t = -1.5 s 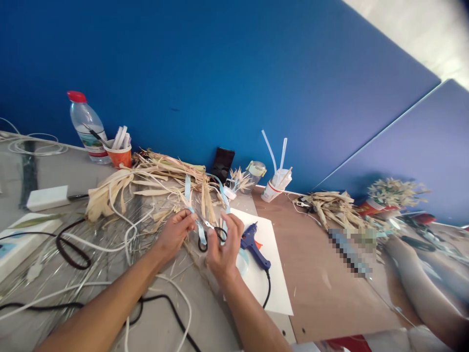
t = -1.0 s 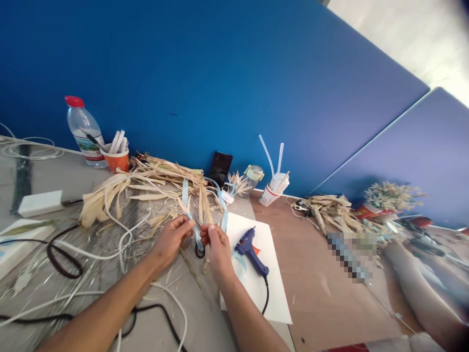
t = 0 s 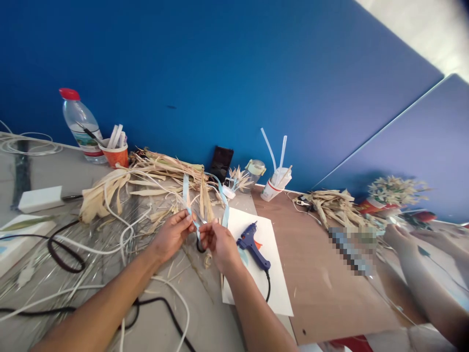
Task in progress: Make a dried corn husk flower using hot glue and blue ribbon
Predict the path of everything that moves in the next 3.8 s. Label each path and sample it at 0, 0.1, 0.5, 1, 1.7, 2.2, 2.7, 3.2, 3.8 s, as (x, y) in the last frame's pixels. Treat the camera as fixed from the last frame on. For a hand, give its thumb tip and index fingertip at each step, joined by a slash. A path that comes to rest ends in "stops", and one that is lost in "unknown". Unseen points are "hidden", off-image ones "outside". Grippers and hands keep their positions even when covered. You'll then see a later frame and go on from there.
short light blue ribbon piece: (196, 225) (195, 223) (197, 223) (195, 222) (197, 225) (198, 230) (198, 222) (200, 231) (203, 239)
right hand: (213, 217)/(200, 231) (211, 216)/(196, 235) (196, 233)/(196, 240) (207, 227)/(200, 229) (194, 235)/(197, 243) (212, 221)/(206, 224) (198, 232)/(200, 239) (204, 227)/(204, 226) (222, 211)/(225, 216)

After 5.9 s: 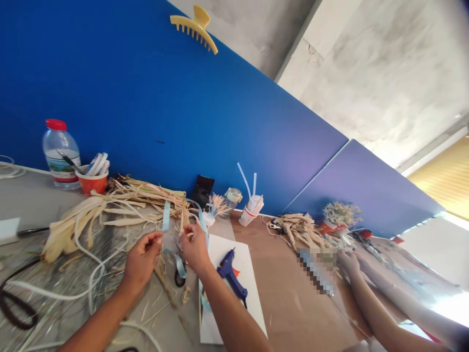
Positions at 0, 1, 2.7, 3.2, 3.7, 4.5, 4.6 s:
long light blue ribbon: (203, 223) (200, 216) hidden hidden hidden (154, 330) (153, 331)
left hand: (164, 238)/(163, 235) (157, 234)/(159, 235) (180, 255)/(185, 244) (170, 242)/(171, 236) (160, 237)/(163, 235) (146, 231)/(144, 226) (145, 230)/(143, 227)
right hand: (183, 233)/(183, 228) (174, 210)/(170, 213) unknown

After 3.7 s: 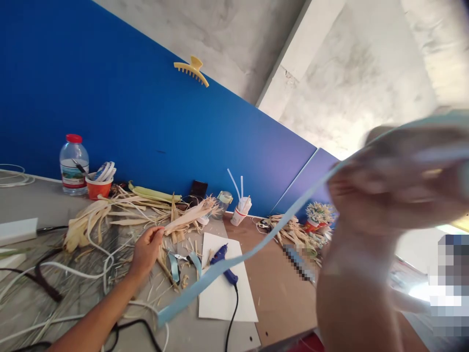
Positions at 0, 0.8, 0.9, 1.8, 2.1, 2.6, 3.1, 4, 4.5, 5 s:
long light blue ribbon: hidden (160, 304) (158, 307) (157, 306) (158, 302) (157, 301) (158, 295) (155, 302) (154, 298) (153, 292)
left hand: (163, 230)/(165, 230) (150, 226)/(148, 223) (150, 225)/(147, 223) (157, 228)/(158, 227) (169, 236)/(172, 232) (172, 235)/(171, 237) (174, 234)/(173, 229) (166, 228)/(162, 229) (168, 229)/(164, 232) (168, 228)/(164, 232)

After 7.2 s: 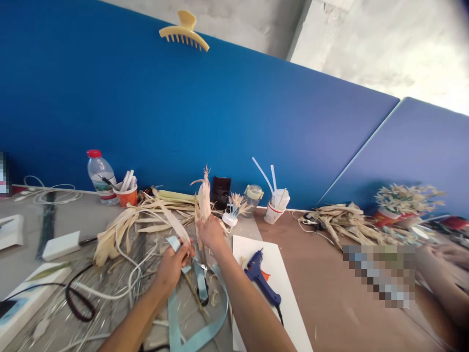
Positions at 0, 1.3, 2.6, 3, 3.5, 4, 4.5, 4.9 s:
long light blue ribbon: hidden (175, 335) (176, 321) (175, 323) (172, 331) (173, 326) (175, 318) (175, 319)
black-handled scissors: (206, 271) (206, 271) (209, 272) (208, 271) (224, 255) (217, 241) (206, 261) (204, 261)
dried corn husk bundle: (204, 200) (206, 220) stops
single corn husk strip: hidden (208, 228) (195, 227) (195, 227) (194, 226) (190, 222) (200, 228) (201, 229)
right hand: (201, 221)/(205, 217) (208, 239)/(207, 245) (221, 268)/(217, 268) (218, 275)/(219, 271) (236, 243)/(234, 243) (236, 237)/(230, 235) (215, 255)/(212, 244) (204, 268)/(204, 253)

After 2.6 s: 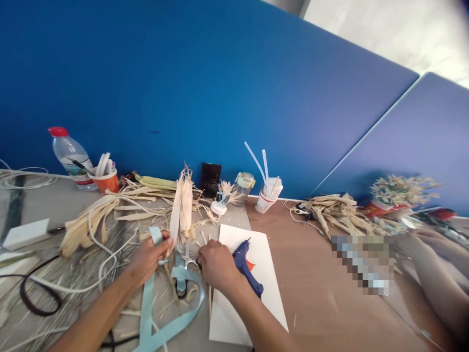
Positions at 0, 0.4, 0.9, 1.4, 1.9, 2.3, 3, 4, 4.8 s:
long light blue ribbon: (147, 313) (146, 315) (143, 322) (142, 319) (145, 310) (148, 309) (147, 309) (147, 315) (147, 314)
black-handled scissors: (188, 262) (187, 261) (203, 245) (193, 231) (183, 252) (181, 251) (204, 237) (218, 234) (218, 234)
single corn husk strip: (175, 215) (176, 216) (173, 215) (168, 210) (181, 217) (182, 217) (192, 229) (194, 244) (193, 242)
left hand: (174, 238)/(171, 240) (174, 239)/(172, 239) (172, 239)/(171, 240) (172, 241)/(172, 240) (178, 241)/(176, 244) (177, 239)/(176, 242) (184, 245)/(182, 249) (182, 244)/(180, 250) (177, 240)/(175, 249)
right hand: (202, 257)/(198, 257) (199, 264)/(201, 260) (217, 233)/(215, 234) (215, 228)/(210, 225) (195, 246)/(193, 234) (182, 258)/(184, 243) (191, 245)/(202, 230) (208, 236)/(216, 226) (209, 234)/(216, 227)

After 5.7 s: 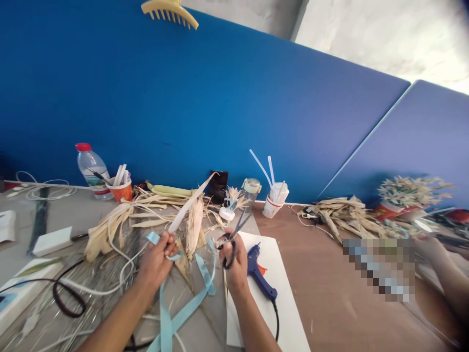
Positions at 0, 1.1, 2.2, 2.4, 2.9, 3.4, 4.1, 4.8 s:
long light blue ribbon: (166, 321) (164, 320) (165, 321) (165, 320) (167, 322) (167, 322) (165, 321) (162, 312)
black-handled scissors: hidden (205, 263) (207, 262) (207, 261) (227, 240) (226, 239) (225, 238) (201, 254)
single corn husk strip: (187, 206) (199, 219) (202, 230) (194, 214) (215, 240) (212, 241) (203, 226) (192, 220)
left hand: (174, 231)/(170, 237) (180, 235)/(179, 241) (183, 236)/(181, 242) (180, 234)/(178, 237) (199, 251)/(204, 244) (190, 246)/(206, 238) (187, 244)/(191, 231) (179, 240)/(182, 223)

